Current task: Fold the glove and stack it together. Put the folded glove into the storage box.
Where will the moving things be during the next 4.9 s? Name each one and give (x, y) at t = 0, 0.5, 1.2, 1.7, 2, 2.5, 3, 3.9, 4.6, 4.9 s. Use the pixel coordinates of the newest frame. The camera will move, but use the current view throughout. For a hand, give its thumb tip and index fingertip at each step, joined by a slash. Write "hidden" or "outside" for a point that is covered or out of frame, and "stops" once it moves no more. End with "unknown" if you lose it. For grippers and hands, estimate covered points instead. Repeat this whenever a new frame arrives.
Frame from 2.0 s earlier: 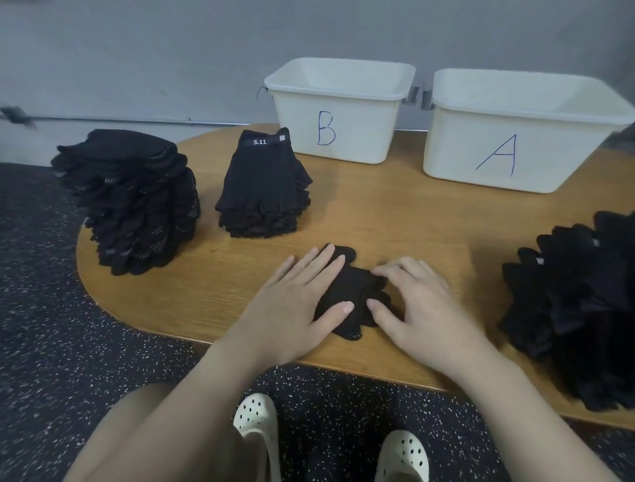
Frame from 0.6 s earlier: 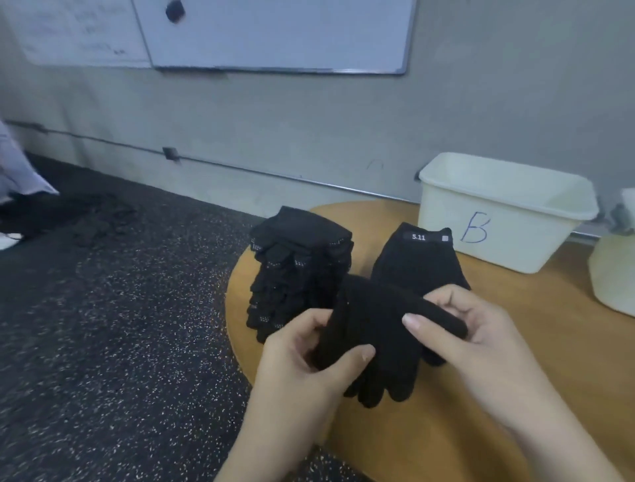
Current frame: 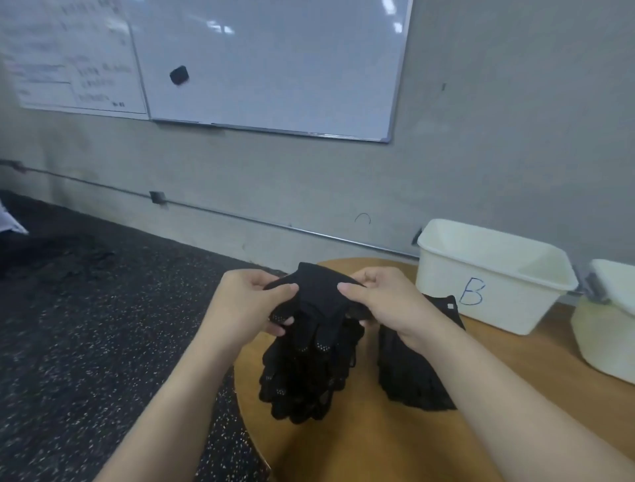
black folded glove: (317, 296) (322, 299) (289, 289) (289, 289) (289, 289) (289, 289) (289, 289) (289, 289) hidden hidden
white storage box marked A: (608, 323) (608, 323) (608, 323) (608, 323) (608, 323) outside outside outside outside outside
left hand: (293, 287)/(288, 290) (286, 290)/(279, 295) (402, 302)/(385, 277) (573, 354)/(566, 312) outside outside/(631, 327) outside outside outside outside
right hand: (338, 284)/(339, 290) (340, 282)/(335, 275) (540, 308)/(538, 313) outside outside outside outside outside outside outside

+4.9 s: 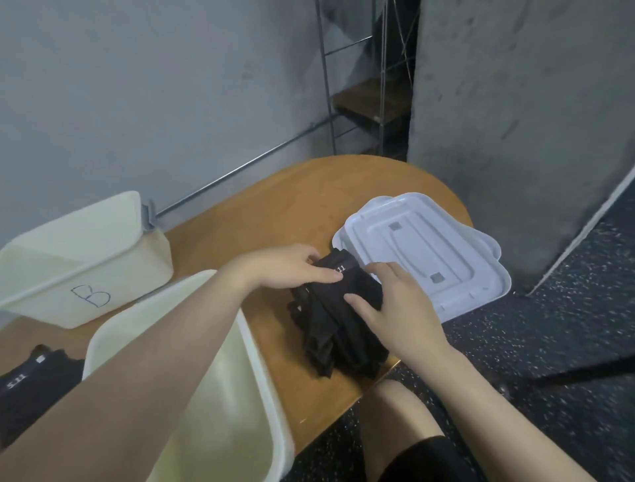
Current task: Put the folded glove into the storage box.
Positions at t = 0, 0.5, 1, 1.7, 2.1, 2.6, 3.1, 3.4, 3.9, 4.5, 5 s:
stack of black 5.11 gloves: (337, 313) (331, 331) (329, 333) (327, 340) (328, 340) (306, 303) (157, 339) (178, 350) (214, 371) (229, 390) (241, 374)
left hand: (342, 276)/(326, 274) (327, 324)/(316, 292) (339, 321)/(327, 296) (339, 333)/(342, 303) (338, 336)/(335, 296) (294, 329)/(294, 256) (97, 416)/(53, 322) (122, 415)/(76, 317) (153, 406)/(138, 369) (160, 401)/(154, 362) (168, 428)/(173, 408)
right hand: (348, 291)/(363, 266) (335, 329)/(354, 295) (339, 333)/(355, 299) (342, 346)/(363, 308) (339, 340)/(364, 295) (327, 329)/(340, 260) (169, 351)/(157, 284) (176, 359)/(160, 306) (193, 372)/(172, 319) (207, 388)/(205, 353) (214, 370)/(214, 335)

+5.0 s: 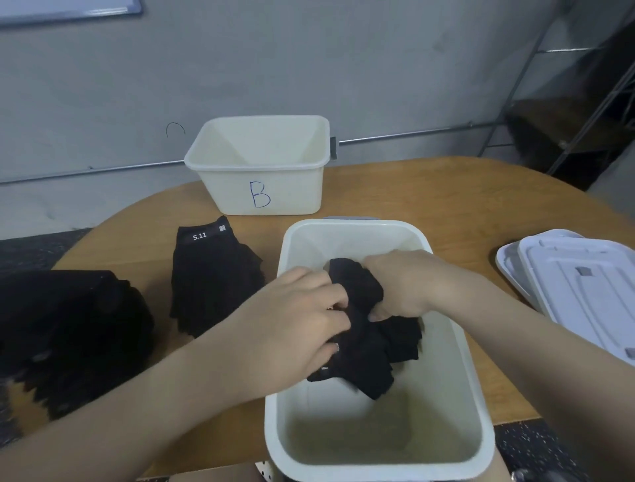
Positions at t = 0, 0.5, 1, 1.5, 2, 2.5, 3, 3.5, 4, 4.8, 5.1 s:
stack of black 5.11 gloves: (365, 333) (355, 314) (356, 306) (353, 307) (350, 318) (343, 312) (345, 311) (344, 313) (346, 298) (374, 306) (374, 306)
left hand: (340, 350)/(341, 334) (326, 321)/(343, 294) (326, 330)/(337, 269) (312, 331)/(349, 253) (312, 337)/(349, 282) (324, 293)/(337, 241) (318, 319)/(329, 259) (315, 299)/(332, 252) (312, 305)/(315, 234) (192, 282)/(159, 247) (196, 268)/(162, 245)
right hand: (367, 319)/(369, 286) (362, 303)/(376, 262) (369, 285)/(392, 223) (368, 282)/(391, 230) (366, 282)/(390, 233) (357, 341)/(351, 274) (377, 334)/(354, 270) (371, 329)/(372, 290) (361, 341)/(343, 277) (202, 241)/(207, 214) (205, 245)/(206, 226)

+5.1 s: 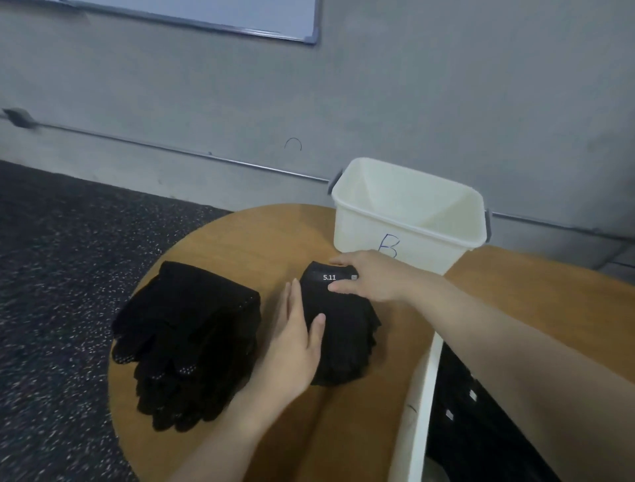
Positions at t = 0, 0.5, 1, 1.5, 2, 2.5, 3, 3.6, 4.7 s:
stack of black 5.11 gloves: (337, 323) (337, 327) (342, 338) (357, 352) (367, 343) (409, 285) (582, 375) outside outside
left hand: (318, 310)/(291, 272) (318, 312)/(293, 288) (335, 305)/(291, 291) (347, 329)/(335, 312) (353, 318)/(333, 276) (457, 288)/(389, 237) (588, 335)/(530, 270) outside/(569, 423) outside
right hand: (329, 286)/(329, 263) (327, 305)/(323, 291) (340, 318)/(338, 302) (355, 329)/(353, 309) (356, 331)/(337, 288) (395, 283)/(392, 251) (573, 386)/(555, 223) outside outside/(431, 476)

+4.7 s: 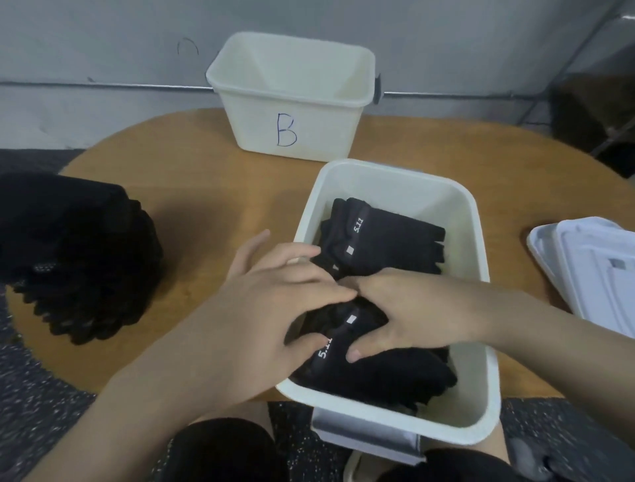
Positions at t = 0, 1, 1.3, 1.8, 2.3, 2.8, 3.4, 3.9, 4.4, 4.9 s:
white storage box marked A: (392, 298) (392, 298) (392, 298) (430, 267) (471, 224) stops
stack of black 5.11 gloves: (369, 353) (363, 352) (373, 347) (478, 262) stops
white storage box marked B: (293, 95) (293, 95) (293, 95) (293, 95) (293, 95) (293, 93) (295, 168) (298, 267) (288, 267) (288, 267)
bunch of folded black gloves: (65, 229) (65, 229) (65, 229) (65, 229) (65, 229) (65, 229) (65, 229) (65, 229) (73, 231) (99, 225)
left hand: (328, 340)/(356, 294) (322, 303)/(336, 295) (339, 304)/(345, 253) (370, 262)/(383, 251) (369, 164)/(342, 135) (358, 108)/(351, 91) (290, 213)/(276, 214) (239, 395)/(244, 369) outside (51, 210)/(78, 178)
right hand: (344, 354)/(326, 303) (366, 312)/(361, 307) (387, 324)/(373, 279) (499, 281)/(502, 219) (497, 183)/(499, 141) (394, 129)/(394, 94) (347, 142)/(338, 113) (229, 232)/(220, 195) (86, 239)/(93, 201) (70, 195)/(100, 176)

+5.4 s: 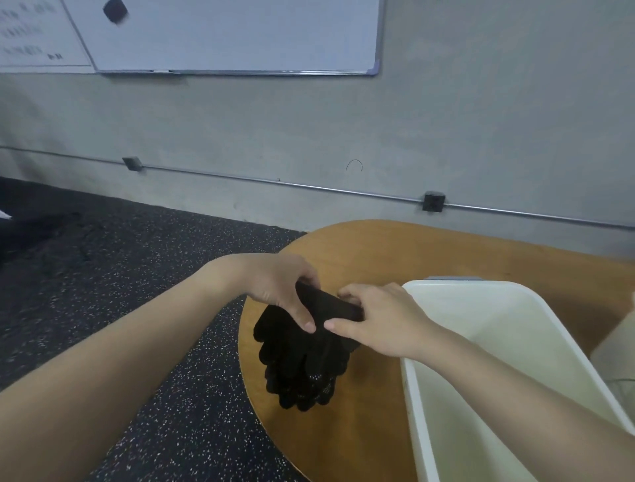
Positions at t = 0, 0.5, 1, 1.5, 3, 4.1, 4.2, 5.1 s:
bunch of folded black gloves: (310, 323) (338, 304) (503, 366) (487, 380) (487, 372) stops
bunch of folded black gloves: (303, 368) (303, 368) (303, 368) (303, 368) (303, 368) (310, 337) (308, 338) (415, 322)
left hand: (317, 328)/(320, 301) (341, 317)/(336, 284) (522, 378)/(519, 339) (490, 376)/(491, 356) (329, 314)/(347, 280) (303, 337)/(304, 305) (302, 341)/(302, 312) (409, 354)/(384, 263)
right hand: (322, 320)/(333, 300) (354, 310)/(375, 293) (534, 368)/(524, 321) (527, 396)/(531, 301) (534, 373)/(541, 299) (315, 328)/(324, 293) (313, 334)/(321, 294) (432, 354)/(456, 314)

